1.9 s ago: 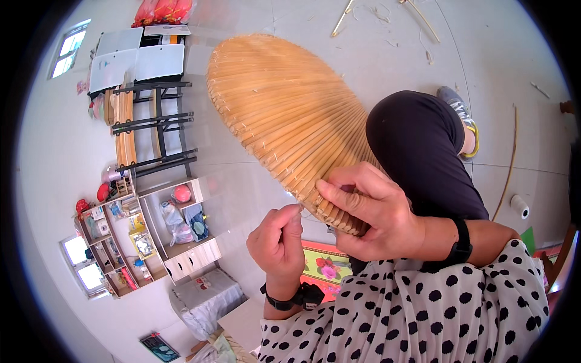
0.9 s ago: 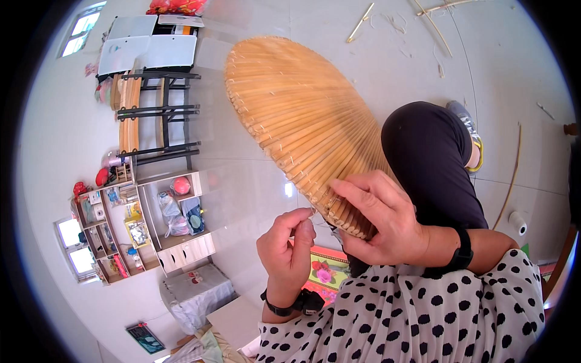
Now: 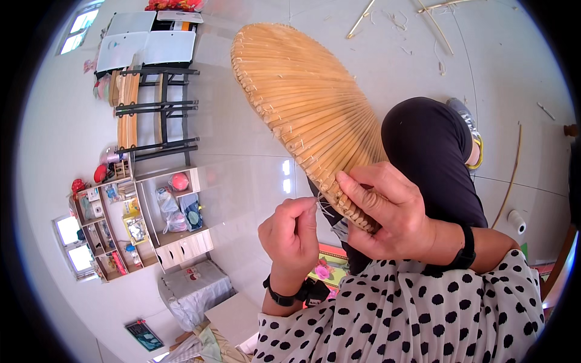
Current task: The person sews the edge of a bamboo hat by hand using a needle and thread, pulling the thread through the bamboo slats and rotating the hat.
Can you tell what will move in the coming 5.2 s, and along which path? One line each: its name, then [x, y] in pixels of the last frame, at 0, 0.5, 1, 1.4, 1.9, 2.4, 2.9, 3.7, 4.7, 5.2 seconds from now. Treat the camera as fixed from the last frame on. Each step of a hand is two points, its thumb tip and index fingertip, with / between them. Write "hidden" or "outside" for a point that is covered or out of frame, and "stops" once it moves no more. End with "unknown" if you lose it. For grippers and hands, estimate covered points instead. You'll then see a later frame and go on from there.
round woven bamboo hat: [312, 118] [316, 114] [310, 121] [310, 123] [311, 119] [313, 117] [309, 119] [317, 122] [310, 82] [329, 125]
needle with white thread: [320, 199] [323, 195] [321, 200] [322, 199] [322, 197] [324, 196] [313, 194] hidden [297, 57] [319, 129]
left hand: [309, 202]/[310, 202] [314, 200]/[314, 198] [309, 208]/[312, 202] [310, 205]/[312, 202] [311, 203]/[314, 200] [315, 200]/[317, 197] [312, 197]/[306, 190] [328, 203]/[316, 186] [320, 144]/[292, 124] [275, 150]/[262, 141]
right hand: [361, 217]/[342, 173] [365, 216]/[347, 170] [364, 215]/[344, 173] [367, 215]/[340, 177] [367, 215]/[343, 172] [364, 215]/[345, 173] [357, 218]/[339, 178] [358, 216]/[346, 178] [382, 118]/[369, 92] [385, 107]/[367, 62]

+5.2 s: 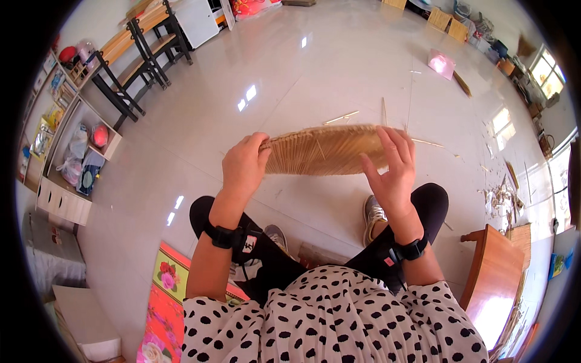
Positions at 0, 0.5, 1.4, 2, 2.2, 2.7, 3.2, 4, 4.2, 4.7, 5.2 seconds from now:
round woven bamboo hat: [329, 151] [325, 164] [307, 185] [325, 177] [322, 174] [306, 164] [296, 165] [314, 189] [314, 189] [329, 192] [333, 199]
needle with white thread: [320, 150] [333, 172] [330, 193] [340, 183] [344, 180] hidden hidden hidden hidden hidden hidden
small striped cloth: [247, 269] [247, 269] [247, 269] [277, 256] [249, 223] [329, 205] [305, 213] hidden hidden hidden hidden
left hand: [266, 150]/[264, 137] [289, 137]/[290, 123] [280, 140]/[281, 118] [264, 258]/[260, 253] [230, 215]/[227, 214] [312, 225]/[305, 219] [299, 212]/[292, 214] [261, 178]/[248, 174] [255, 184]/[247, 177] [274, 171]/[271, 170] [273, 178]/[271, 177]
right hand: [366, 155]/[378, 129] [344, 166]/[350, 155] [345, 175]/[356, 185] [369, 154]/[376, 158] [358, 165]/[365, 170] [325, 203]/[336, 201] [314, 211]/[325, 208] [262, 187]/[272, 185] [262, 182]/[272, 182] [279, 175]/[290, 179] [287, 180]/[296, 186]

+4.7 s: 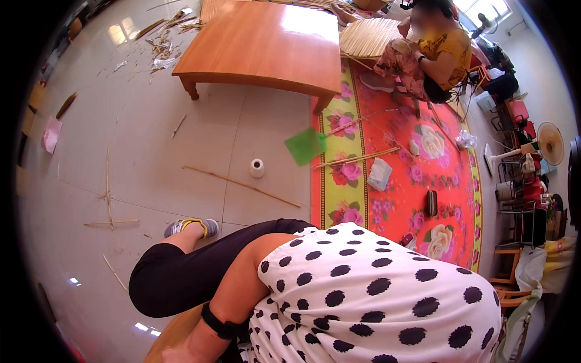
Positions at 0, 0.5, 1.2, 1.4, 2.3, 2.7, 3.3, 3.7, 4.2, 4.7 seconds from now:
round woven bamboo hat: [177, 334] [181, 331] [155, 361] outside outside outside [159, 360] outside outside outside
right hand: outside outside [167, 349]/[156, 348] [171, 358]/outside [183, 361]/outside [184, 362]/outside [168, 354]/[156, 344] outside/[177, 361] outside outside/[166, 357]

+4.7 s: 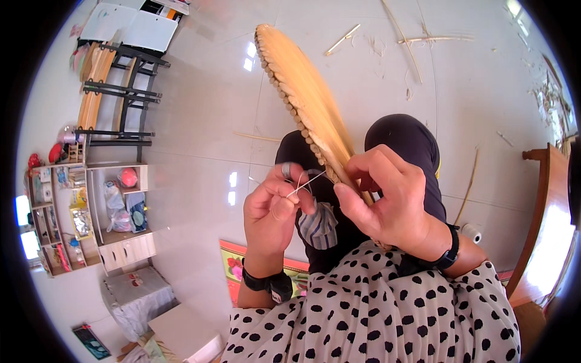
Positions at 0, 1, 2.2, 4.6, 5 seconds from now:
round woven bamboo hat: [310, 113] [318, 128] [333, 116] [313, 107] [310, 108]
needle with white thread: [298, 189] [295, 168] [342, 166] [292, 187] [292, 187]
left hand: [287, 197]/[296, 197] [279, 164]/[284, 161] [327, 177]/[327, 168] [287, 182]/[283, 178] [288, 182]/[285, 181]
right hand: [339, 184]/[355, 172] [355, 165]/[366, 159] [386, 165]/[391, 145] [329, 209]/[332, 176] [329, 211]/[330, 179]

